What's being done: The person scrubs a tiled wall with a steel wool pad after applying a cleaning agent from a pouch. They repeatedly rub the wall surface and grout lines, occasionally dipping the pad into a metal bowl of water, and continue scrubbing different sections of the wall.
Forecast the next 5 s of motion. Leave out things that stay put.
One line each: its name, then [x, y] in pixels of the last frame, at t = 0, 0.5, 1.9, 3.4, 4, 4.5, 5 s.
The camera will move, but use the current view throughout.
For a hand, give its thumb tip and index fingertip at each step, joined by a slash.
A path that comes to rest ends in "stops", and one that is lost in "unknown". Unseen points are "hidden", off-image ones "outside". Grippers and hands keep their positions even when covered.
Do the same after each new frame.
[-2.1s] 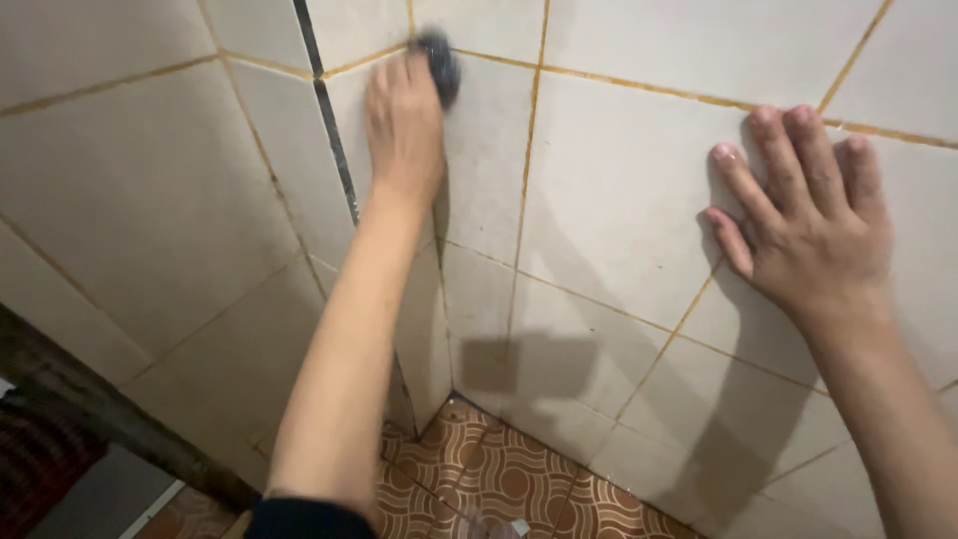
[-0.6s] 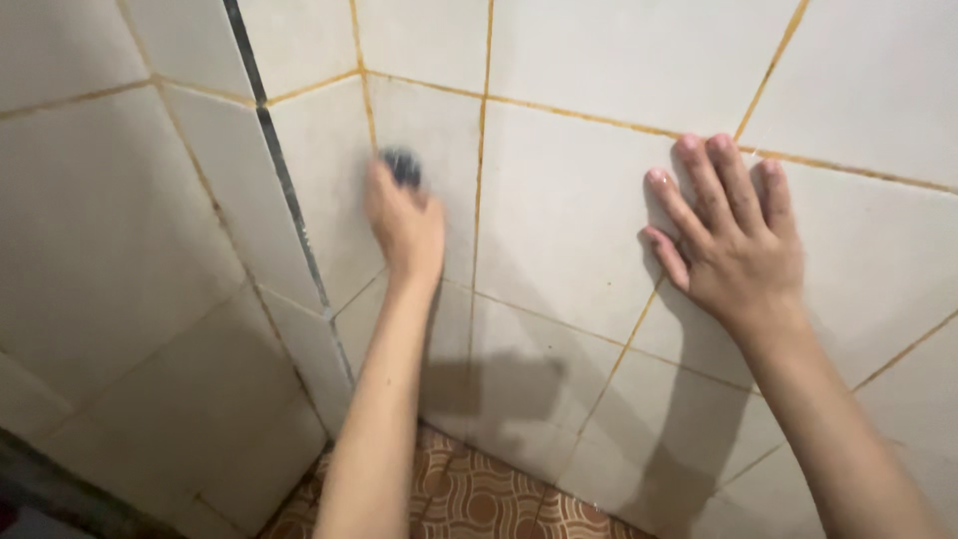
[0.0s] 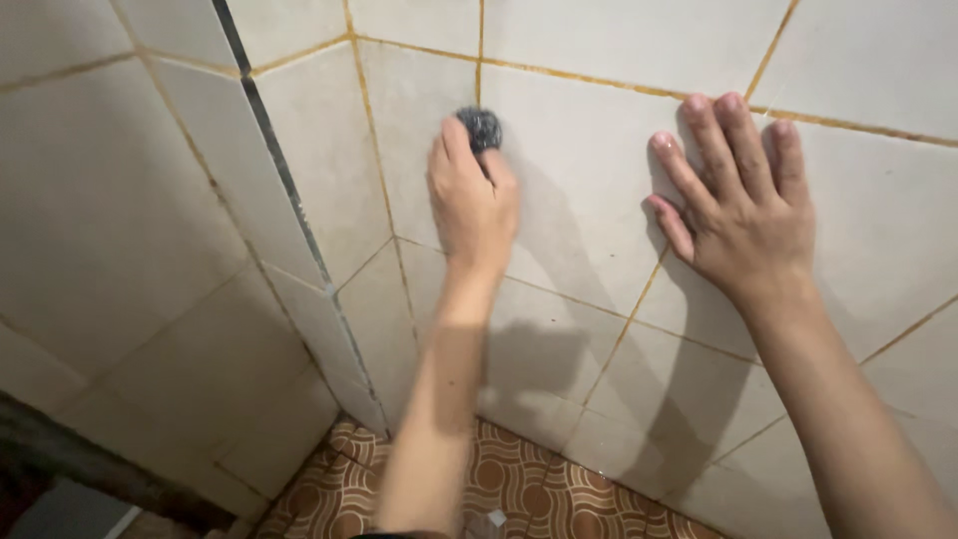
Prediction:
steel wool pad: [477, 130] [436, 171] [407, 278] [406, 278] [391, 64] [391, 102] [394, 117]
left hand: [483, 168]/[457, 137] [449, 189]/[431, 179] [416, 299]/[401, 283] [413, 306]/[411, 308] [387, 102]/[385, 91] [396, 139]/[389, 140] [397, 160]/[387, 155]

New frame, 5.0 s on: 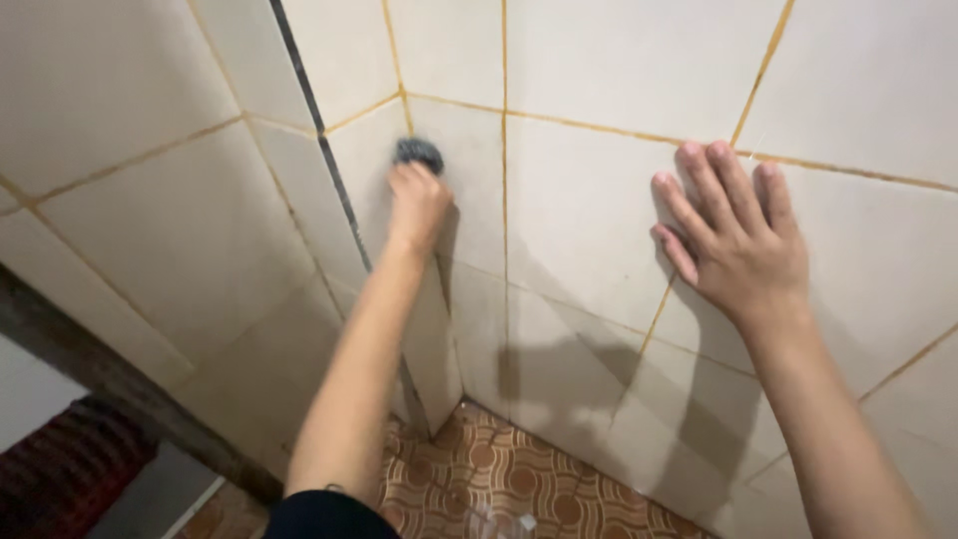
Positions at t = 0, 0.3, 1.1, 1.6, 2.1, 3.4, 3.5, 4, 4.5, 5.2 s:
steel wool pad: [419, 156] [452, 286] [503, 237] [432, 230] hidden [483, 132] [466, 198] [484, 175] [516, 358] [510, 270]
left hand: [423, 193]/[414, 189] [450, 304]/[453, 304] [480, 300]/[467, 250] [357, 246]/[293, 201] [365, 242]/[299, 203] [356, 261]/[303, 208] [374, 286]/[322, 233] [369, 372]/[341, 352] [368, 398]/[347, 380] [396, 390]/[376, 371]
right hand: [658, 232]/[660, 170] [646, 238]/[652, 180] [527, 248]/[515, 228] [453, 231]/[430, 203] [455, 148]/[428, 93] [517, 180]/[497, 138] [496, 218]/[481, 184] [510, 207]/[497, 168] [560, 373]/[517, 354] [546, 299]/[522, 263]

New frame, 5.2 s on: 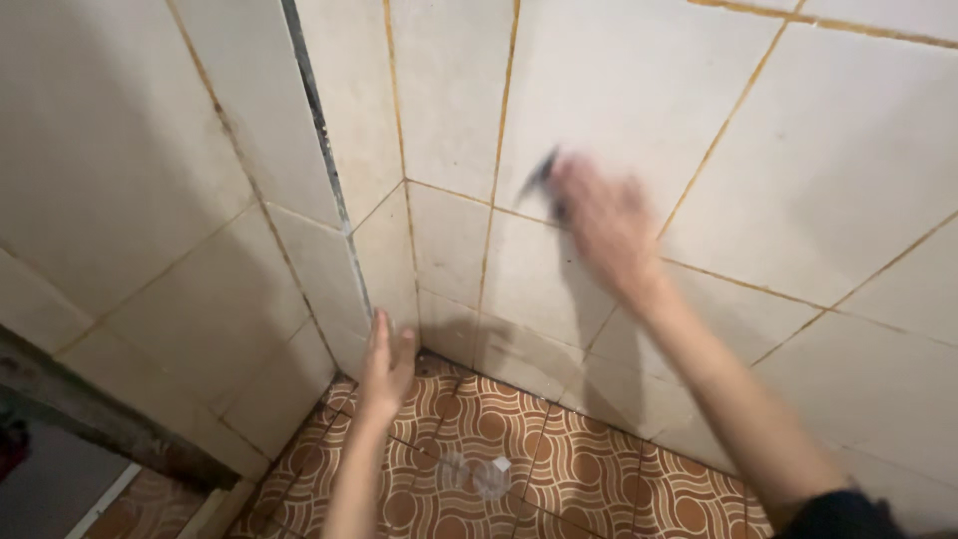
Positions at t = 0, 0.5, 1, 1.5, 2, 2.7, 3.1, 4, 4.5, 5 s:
steel wool pad: [545, 183] [509, 326] [479, 299] [472, 42] [513, 182] [537, 191] [525, 341] [723, 182] [728, 387] outside
left hand: [410, 325]/[378, 305] [416, 326]/[381, 303] [414, 330]/[378, 302] [412, 332]/[378, 301] [418, 335]/[390, 306] [440, 347]/[429, 322] [464, 359]/[457, 335] [532, 366]/[536, 340] [652, 418]/[647, 399] outside
right hand: [585, 216]/[564, 173] [543, 346]/[508, 322] [498, 332]/[476, 292] [503, 87]/[488, 22] [536, 203]/[524, 167] [568, 227]/[554, 195] [564, 363]/[520, 336] [718, 236]/[731, 188] [748, 419]/[734, 399] outside

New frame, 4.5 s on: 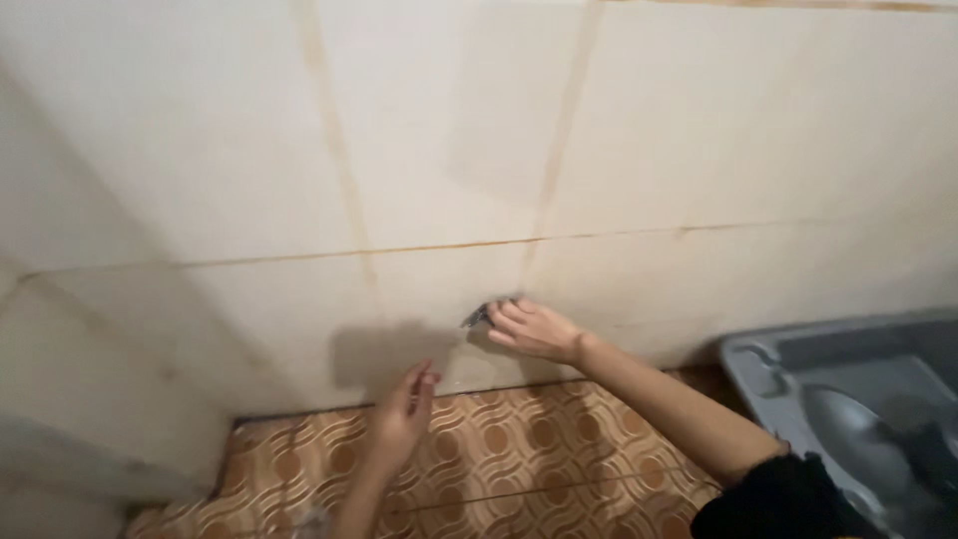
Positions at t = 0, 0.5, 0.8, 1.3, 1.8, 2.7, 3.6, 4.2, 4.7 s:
steel wool pad: [484, 316] [666, 437] [680, 426] [696, 374] [678, 384] [380, 496] [342, 413] [342, 364] [242, 267]
small gray water bowl: hidden outside outside outside outside [483, 497] outside stops
left hand: [427, 379]/[425, 361] [662, 426]/[662, 423] [680, 417]/[667, 413] [701, 368]/[684, 364] [683, 375]/[663, 369] [378, 500]/[373, 486] [330, 415]/[335, 408] [347, 454]/[369, 460] [343, 471]/[354, 472]
right hand: [508, 335]/[491, 323] [741, 421]/[735, 404] [942, 466]/[907, 473] outside outside [529, 493]/[519, 493] [341, 263]/[314, 247] [356, 386]/[346, 361] [292, 238]/[241, 227]

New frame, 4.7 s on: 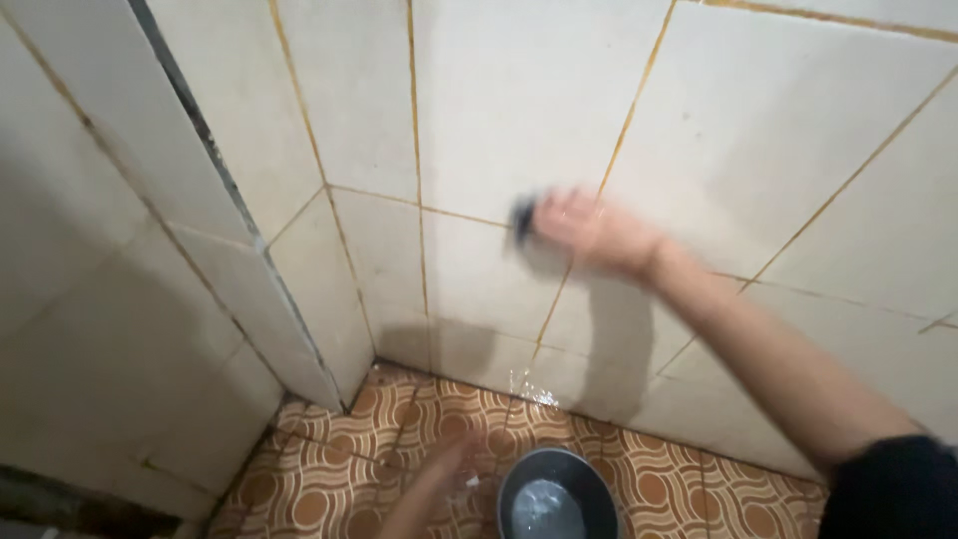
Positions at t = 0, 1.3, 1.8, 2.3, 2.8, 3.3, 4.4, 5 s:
steel wool pad: [524, 220] [443, 117] [465, 177] [483, 223] [540, 323] [587, 366] [668, 335] [725, 503]
small gray water bowl: [557, 503] [557, 503] [557, 503] [557, 503] [557, 503] [557, 503] [636, 520] outside
left hand: [475, 429]/[480, 434] [451, 395]/[459, 400] [429, 397]/[436, 397] [420, 409]/[427, 407] [451, 434]/[461, 432] [518, 498]/[523, 468] [543, 517]/[546, 477] [583, 496]/[594, 475]
right hand: [569, 209]/[541, 188] [480, 138]/[453, 117] outside [510, 234]/[501, 233] [563, 327]/[554, 330] [600, 377]/[583, 364] [682, 352]/[682, 347] [755, 494]/[717, 498]

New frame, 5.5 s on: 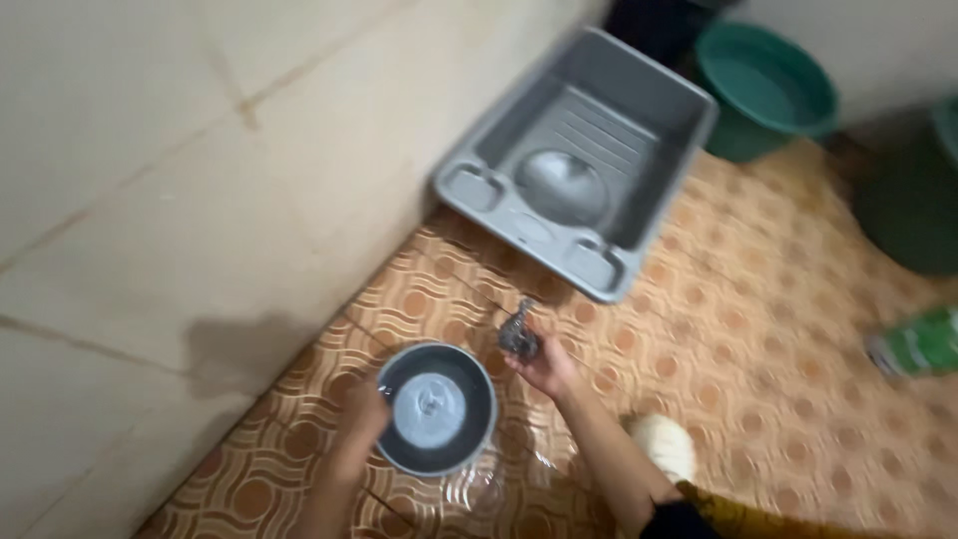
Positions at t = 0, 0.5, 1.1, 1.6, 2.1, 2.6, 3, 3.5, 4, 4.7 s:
steel wool pad: [518, 334] [653, 334] [714, 305] [666, 315] [574, 342] [521, 353] stops
small gray water bowl: [434, 409] [440, 374] stops
green Super Sol cleaner pouch: [919, 343] [919, 343] [919, 343] [905, 323] [763, 320] [584, 306] [523, 292] [378, 253] [276, 223] [286, 180]
left hand: [387, 393]/[387, 379] [648, 351]/[624, 293] [725, 318]/[705, 313] [679, 327]/[654, 320] [581, 357]/[559, 346] [619, 334]/[588, 299] [541, 314]/[524, 291] [321, 286]/[339, 263] [159, 243]/[201, 219] [174, 192]/[211, 183]
right hand: [532, 330]/[512, 331] [654, 334]/[639, 329] outside outside [832, 310]/[833, 318] [630, 264]/[624, 273] [536, 198]/[525, 207] [411, 320]/[410, 300] [289, 297]/[295, 264] [254, 215]/[293, 207]

